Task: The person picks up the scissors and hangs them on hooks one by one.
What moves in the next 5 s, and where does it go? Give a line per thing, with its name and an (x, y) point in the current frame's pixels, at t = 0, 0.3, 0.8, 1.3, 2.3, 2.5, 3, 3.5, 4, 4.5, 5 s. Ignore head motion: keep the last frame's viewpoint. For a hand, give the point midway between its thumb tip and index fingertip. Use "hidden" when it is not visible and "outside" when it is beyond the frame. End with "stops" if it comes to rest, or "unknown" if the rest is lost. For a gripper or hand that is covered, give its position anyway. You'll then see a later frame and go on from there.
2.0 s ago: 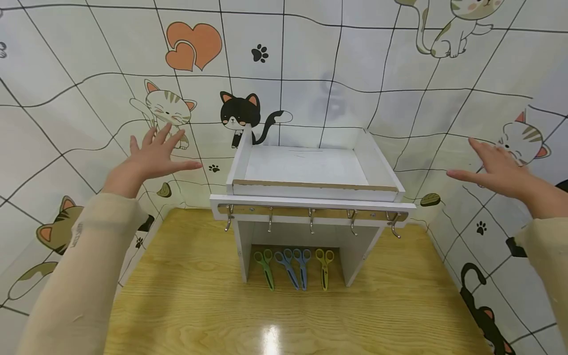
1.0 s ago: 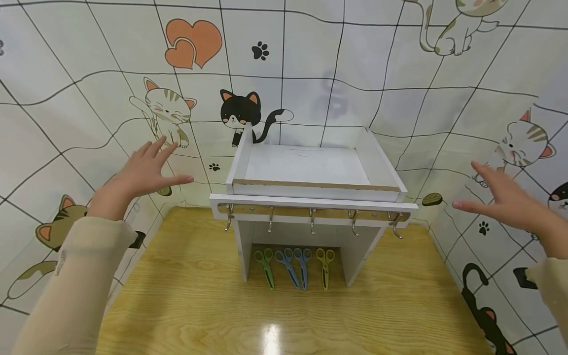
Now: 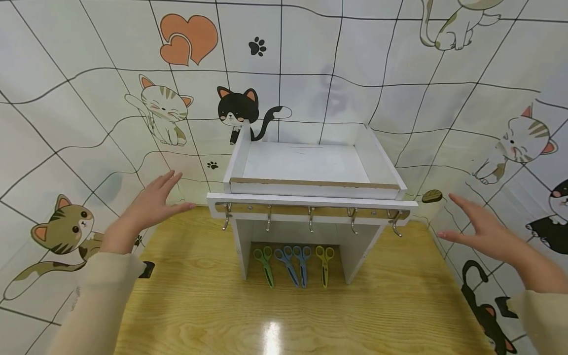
left hand: (191, 190) (196, 201) (208, 217) (220, 224) (233, 232) (237, 233) (248, 233) (249, 236) stops
right hand: (450, 212) (443, 221) (432, 232) (423, 242) (396, 260) (393, 262) (385, 265) (378, 268) (370, 269) (362, 270) (352, 271)

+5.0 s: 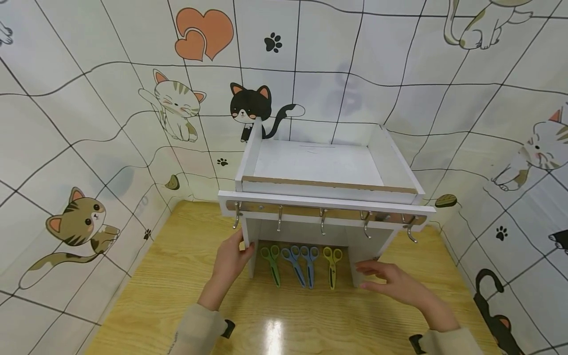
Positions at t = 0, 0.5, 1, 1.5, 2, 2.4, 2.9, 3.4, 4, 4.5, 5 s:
yellow scissors: (333, 263) (333, 263) (333, 263) (333, 263) (333, 263) (333, 263) (333, 264) (332, 263) (329, 262) (329, 268) (330, 278)
right hand: (362, 274) (350, 271) (342, 268) (339, 267) (340, 273) (341, 281) (338, 287) (341, 287) (341, 288) (345, 286) (359, 284)

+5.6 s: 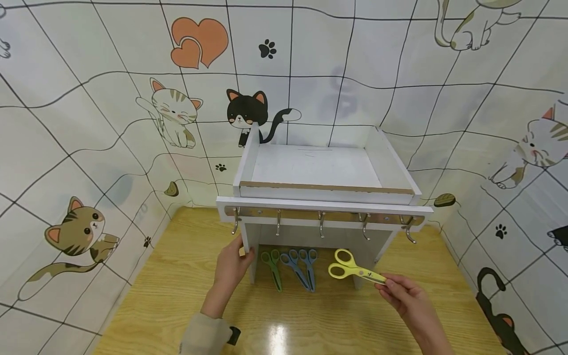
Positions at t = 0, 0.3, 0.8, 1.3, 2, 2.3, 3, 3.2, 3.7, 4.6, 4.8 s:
yellow scissors: (353, 269) (375, 264) (407, 259) (409, 253) (401, 253) (395, 249) stops
right hand: (389, 280) (411, 276) (442, 273) (441, 274) (418, 276) (409, 277) (367, 278) (355, 277) (337, 274) (320, 277) (319, 278)

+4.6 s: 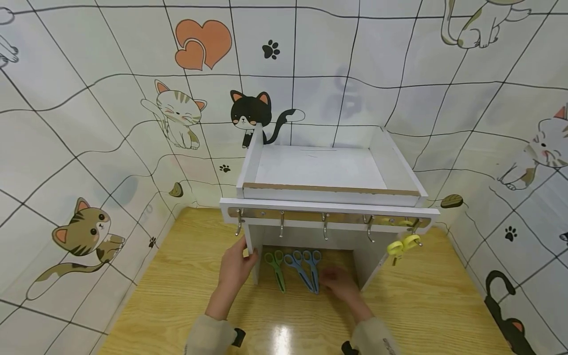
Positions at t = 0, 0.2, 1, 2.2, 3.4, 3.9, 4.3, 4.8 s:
blue scissors: (313, 266) (313, 266) (314, 266) (320, 271) (323, 269) (329, 267) (336, 265) (355, 258)
right hand: (324, 279) (323, 279) (323, 286) (333, 289) (346, 288) (355, 286) (361, 283) (374, 273)

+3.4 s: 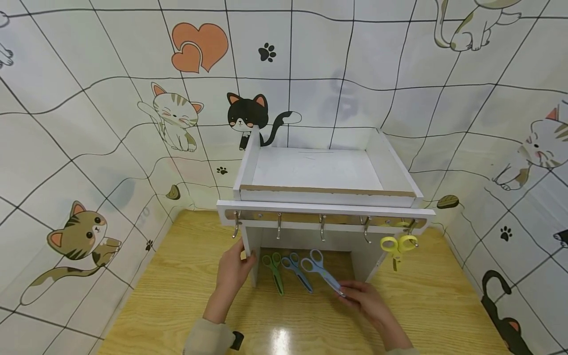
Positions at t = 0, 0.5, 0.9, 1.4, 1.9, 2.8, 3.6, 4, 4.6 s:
blue scissors: (320, 270) (327, 268) (334, 266) (352, 259) (363, 258) (356, 249) stops
right hand: (343, 289) (352, 287) (358, 284) (371, 274) (379, 270) (368, 267) (336, 267) (328, 271) (315, 280)

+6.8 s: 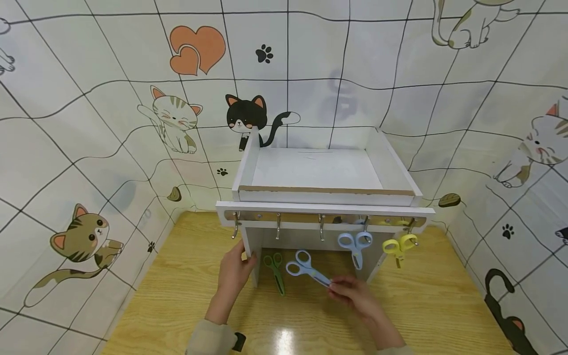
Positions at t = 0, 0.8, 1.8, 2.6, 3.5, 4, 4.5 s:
blue scissors: (308, 269) (319, 257) (314, 248) stops
right hand: (336, 285) (344, 272) (327, 266) (295, 277) (285, 283) (285, 289) (291, 289)

